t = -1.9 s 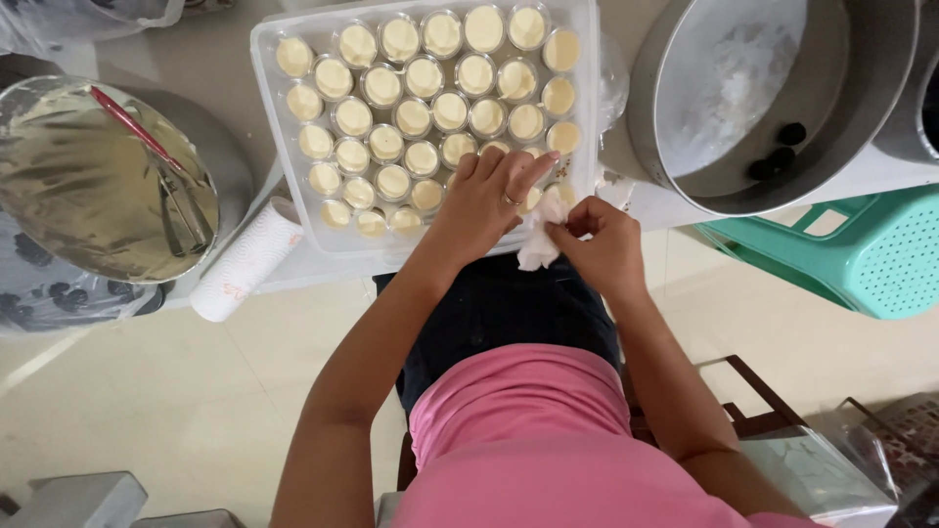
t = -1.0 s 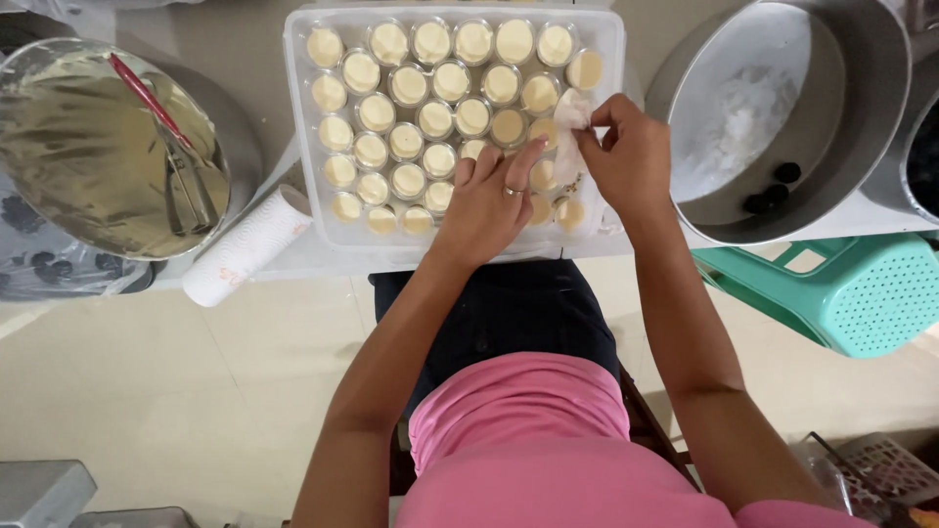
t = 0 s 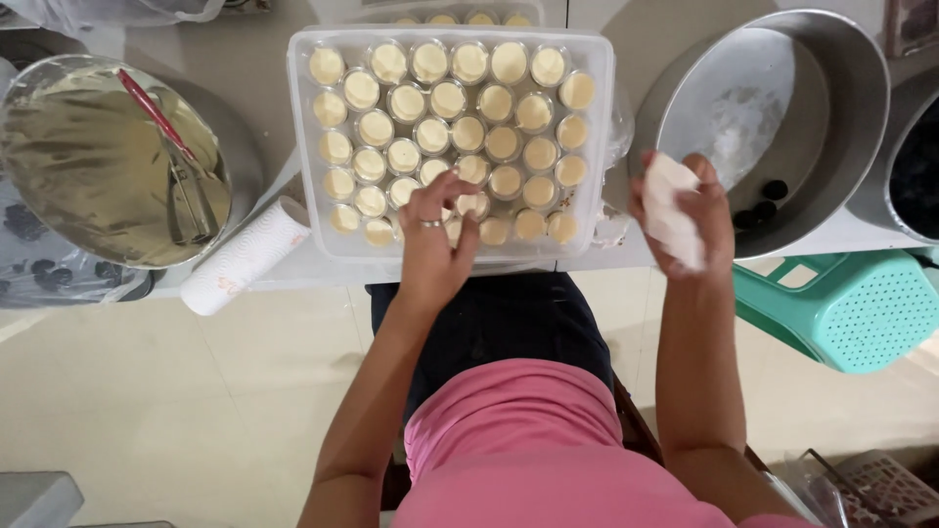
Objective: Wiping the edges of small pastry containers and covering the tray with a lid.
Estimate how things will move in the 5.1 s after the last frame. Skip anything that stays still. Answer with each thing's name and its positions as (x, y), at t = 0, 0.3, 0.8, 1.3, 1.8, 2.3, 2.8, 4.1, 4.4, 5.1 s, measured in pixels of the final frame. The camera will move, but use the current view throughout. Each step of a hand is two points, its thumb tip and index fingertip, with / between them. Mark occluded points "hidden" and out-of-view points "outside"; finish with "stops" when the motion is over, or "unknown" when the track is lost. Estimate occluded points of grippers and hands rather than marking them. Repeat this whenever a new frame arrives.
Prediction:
crumpled white tissue: (671, 210) (555, 125) (526, 134) (523, 105) (498, 108) (499, 102) (478, 146) (480, 73) (450, 76) (467, 79)
left hand: (476, 215)/(459, 168) (455, 188)/(453, 152) (448, 190)/(444, 157) (442, 190)/(437, 157) (435, 189)/(428, 157) (431, 188)/(423, 156) (429, 189)/(420, 157) (416, 198)/(403, 161) (396, 206)/(377, 176) (401, 200)/(382, 170)
right hand: (671, 196)/(677, 173) (547, 145)/(568, 104) (525, 144)/(524, 124) (518, 112)/(521, 86) (495, 116)/(493, 96) (492, 106)/(489, 84) (475, 149)/(466, 129) (473, 99)/(483, 38) (463, 84)/(442, 60) (478, 98)/(467, 76)

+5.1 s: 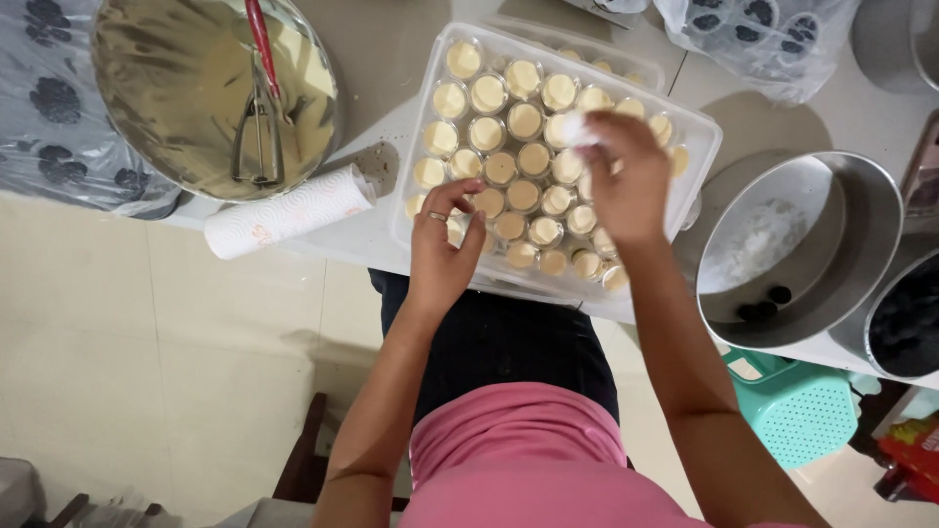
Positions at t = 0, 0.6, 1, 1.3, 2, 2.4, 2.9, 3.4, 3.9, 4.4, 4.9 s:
crumpled white tissue: (577, 129) (552, 120) (582, 114) (548, 140) (694, 178) (597, 255) (582, 257) (640, 280) (647, 375) (681, 334) (687, 359)
left hand: (483, 217)/(480, 185) (483, 212)/(477, 178) (481, 211)/(477, 177) (482, 212)/(478, 180) (473, 210)/(477, 187) (459, 230)/(463, 206) (457, 248)/(461, 224) (472, 266)/(479, 245) (565, 391)/(581, 379) (623, 419)/(642, 408) (489, 378)/(496, 359)
right hand: (578, 148)/(579, 127) (561, 124)/(567, 111) (599, 116)/(596, 106) (561, 139)/(565, 125) (701, 181)/(701, 164) (608, 258)/(606, 239) (582, 247)/(581, 232) (643, 280)/(637, 261) (635, 366)/(640, 356) (650, 317)/(657, 316) (614, 372)/(677, 370)

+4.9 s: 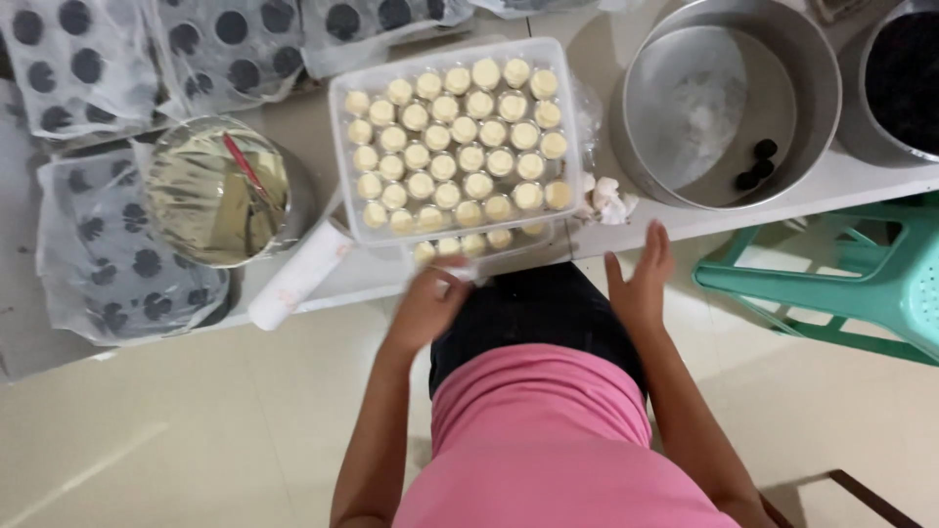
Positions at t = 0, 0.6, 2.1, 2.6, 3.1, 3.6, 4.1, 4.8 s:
green plastic lid: hidden hidden outside outside outside (618, 415) (412, 174) (472, 133)
left hand: (471, 289)/(473, 276) (409, 362)/(396, 336) outside outside outside (534, 399)/(536, 360) (324, 187)/(320, 165) (351, 176)/(354, 185)
right hand: (605, 257)/(649, 220) (562, 373)/(564, 373) outside outside outside (662, 465)/(671, 458) (522, 193)/(518, 200) (523, 57)/(532, 14)

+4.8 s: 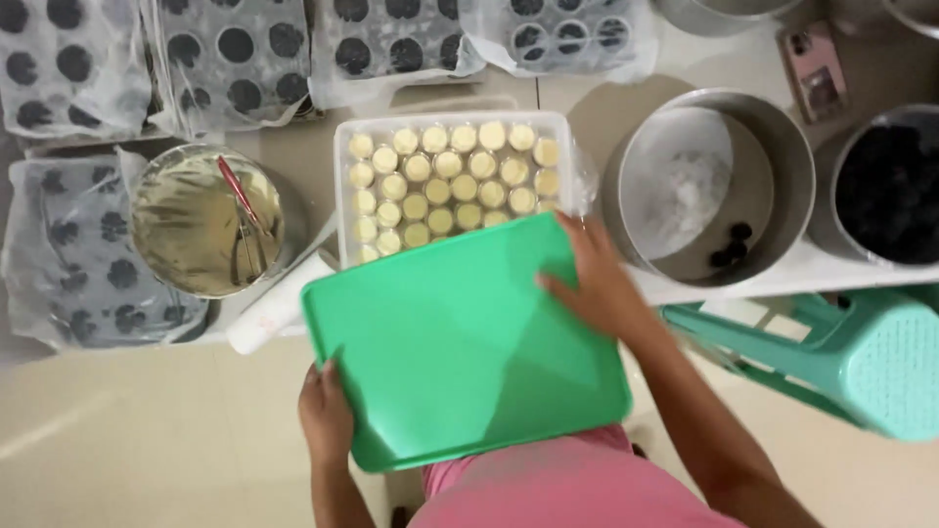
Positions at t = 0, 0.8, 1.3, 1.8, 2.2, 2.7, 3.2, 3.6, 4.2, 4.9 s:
green plastic lid: (467, 340) (303, 460) (450, 222) (371, 371) (317, 382) (457, 236) (519, 272) outside outside (589, 496)
left hand: (326, 362)/(330, 359) (178, 478)/(201, 453) (325, 267)/(307, 249) (263, 279)/(263, 258) (220, 293)/(211, 281) (338, 238)/(327, 229) (329, 273)/(358, 228) (730, 391)/(774, 362) (600, 370)/(625, 357) (516, 378)/(531, 379)
right hand: (532, 284)/(547, 233) (463, 402)/(416, 404) (586, 239)/(600, 223) (491, 334)/(501, 320) (452, 383)/(456, 374) (569, 220)/(582, 223) (673, 275)/(665, 273) outside outside outside

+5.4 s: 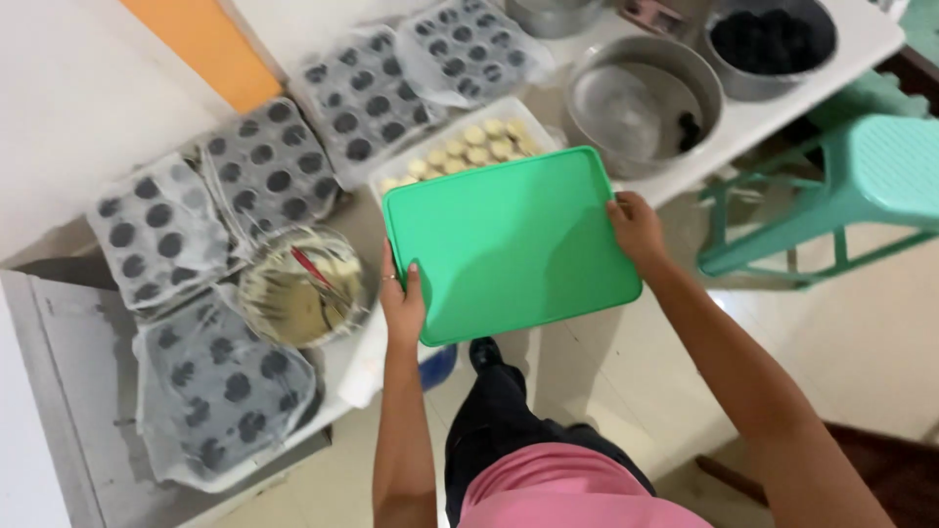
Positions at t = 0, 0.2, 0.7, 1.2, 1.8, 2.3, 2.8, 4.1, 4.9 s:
green plastic lid: (512, 243) (479, 210) (460, 187) (449, 182) (449, 185) (453, 194) (457, 196) (455, 203) (451, 190)
left hand: (417, 266)/(391, 239) (384, 223)/(365, 203) (377, 226)/(359, 212) (369, 219)/(349, 203) (372, 221)/(352, 206) (373, 228)/(356, 220) (378, 158)/(369, 152) (430, 133)/(430, 156) (436, 141)/(432, 143)
right hand: (612, 204)/(617, 198) (569, 168)/(576, 158) (531, 138)/(532, 127) (518, 138)/(519, 125) (512, 134)/(509, 115) (480, 106)/(490, 116) (482, 105)/(493, 115) (486, 105)/(500, 119) (489, 108)/(491, 105)

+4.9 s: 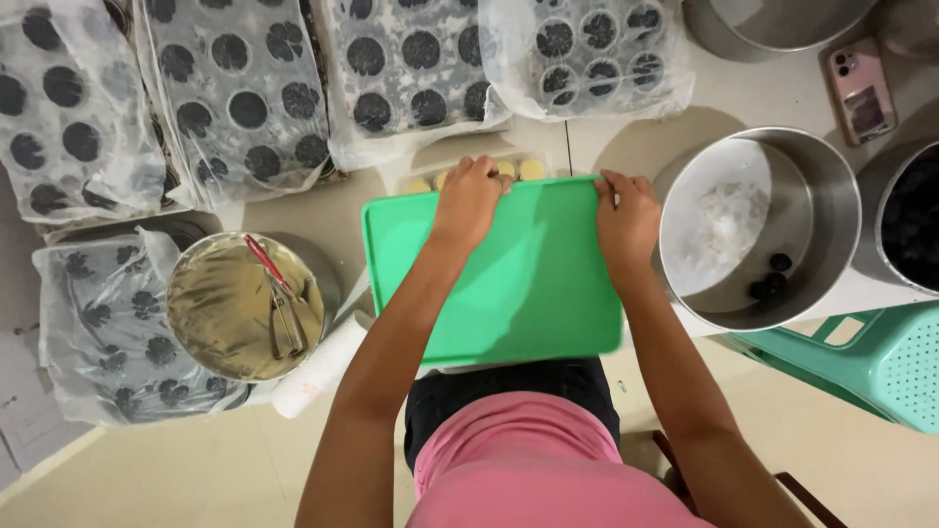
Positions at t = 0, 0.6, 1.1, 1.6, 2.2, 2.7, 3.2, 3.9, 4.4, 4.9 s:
green plastic lid: (494, 271) (492, 268) (487, 269) (488, 265) (485, 263) (486, 246) (491, 246) (492, 253) (492, 260) (494, 242)
left hand: (506, 186)/(499, 182) (496, 193)/(502, 182) (434, 163)/(423, 178) (354, 172)/(354, 189) (358, 219)/(362, 228) (355, 291)/(369, 310) (356, 294)/(372, 310) (354, 310)/(379, 321) (454, 366)/(465, 348) (436, 375)/(440, 358)
right hand: (600, 182)/(604, 176) (596, 184)/(602, 180) (593, 179)/(605, 189) (591, 179)/(604, 187) (590, 171)/(604, 182) (589, 161)/(602, 170) (603, 256)/(646, 256) (613, 267)/(625, 287) (543, 334)/(539, 324) (568, 325)/(558, 319)

